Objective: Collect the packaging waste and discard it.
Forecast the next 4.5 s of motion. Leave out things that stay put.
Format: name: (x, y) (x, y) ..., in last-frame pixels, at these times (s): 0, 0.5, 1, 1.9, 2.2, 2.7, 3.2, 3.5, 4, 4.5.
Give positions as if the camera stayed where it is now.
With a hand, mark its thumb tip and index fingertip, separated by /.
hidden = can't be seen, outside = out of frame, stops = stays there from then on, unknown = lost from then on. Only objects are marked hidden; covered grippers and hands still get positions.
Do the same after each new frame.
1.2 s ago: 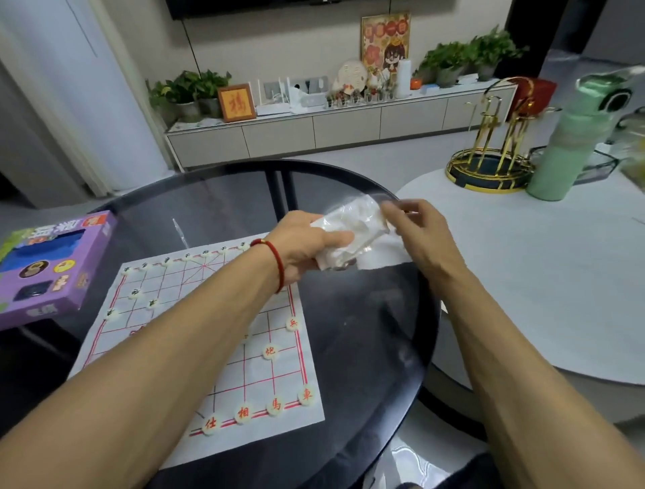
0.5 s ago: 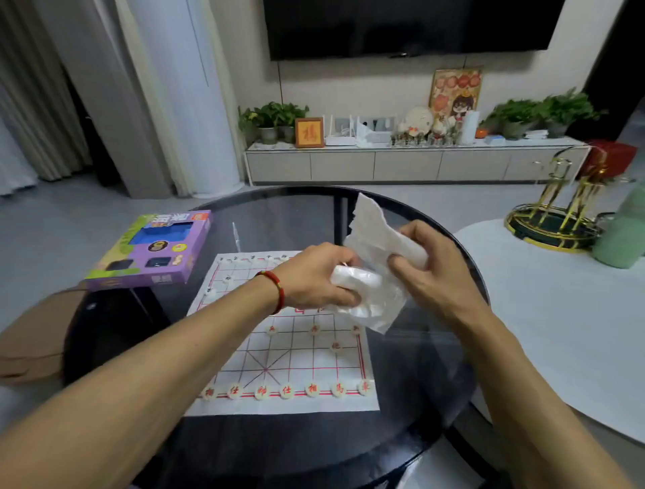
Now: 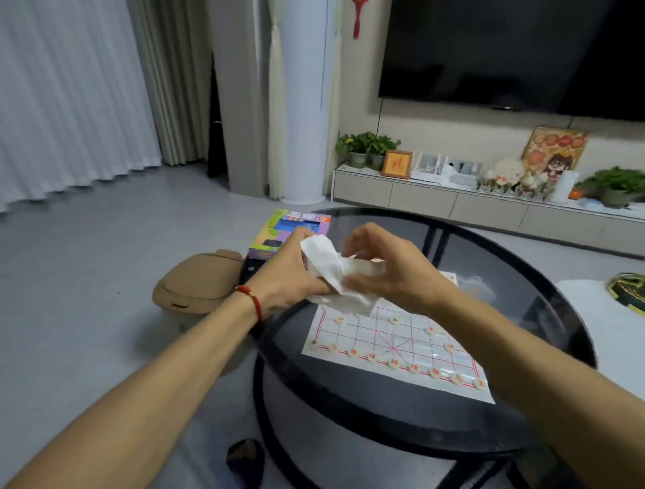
white tissue paper: (338, 272) (263, 284) (216, 256) (217, 239) (216, 245) (198, 269) (214, 282) (213, 281) hidden hidden
brown trash can lid: (202, 277) (202, 277) (202, 277) (202, 277) (195, 247) (209, 244) (197, 243) (201, 249) (201, 268) (204, 272)
left hand: (347, 292)/(333, 252) (259, 283)/(266, 255) (191, 294)/(187, 282) (184, 331)/(184, 301) (182, 333)/(184, 301) (174, 278)/(167, 272) (216, 299)/(210, 281) (207, 297)/(207, 282) (155, 310)/(174, 294) (173, 312)/(186, 283)
right hand: (343, 284)/(344, 250) (269, 278)/(263, 266) (233, 252)/(228, 238) (234, 237)/(232, 223) (235, 241)/(232, 227) (209, 267)/(223, 260) (207, 251)/(209, 249) (219, 248)/(208, 244) (204, 288)/(197, 287) (210, 304)/(197, 294)

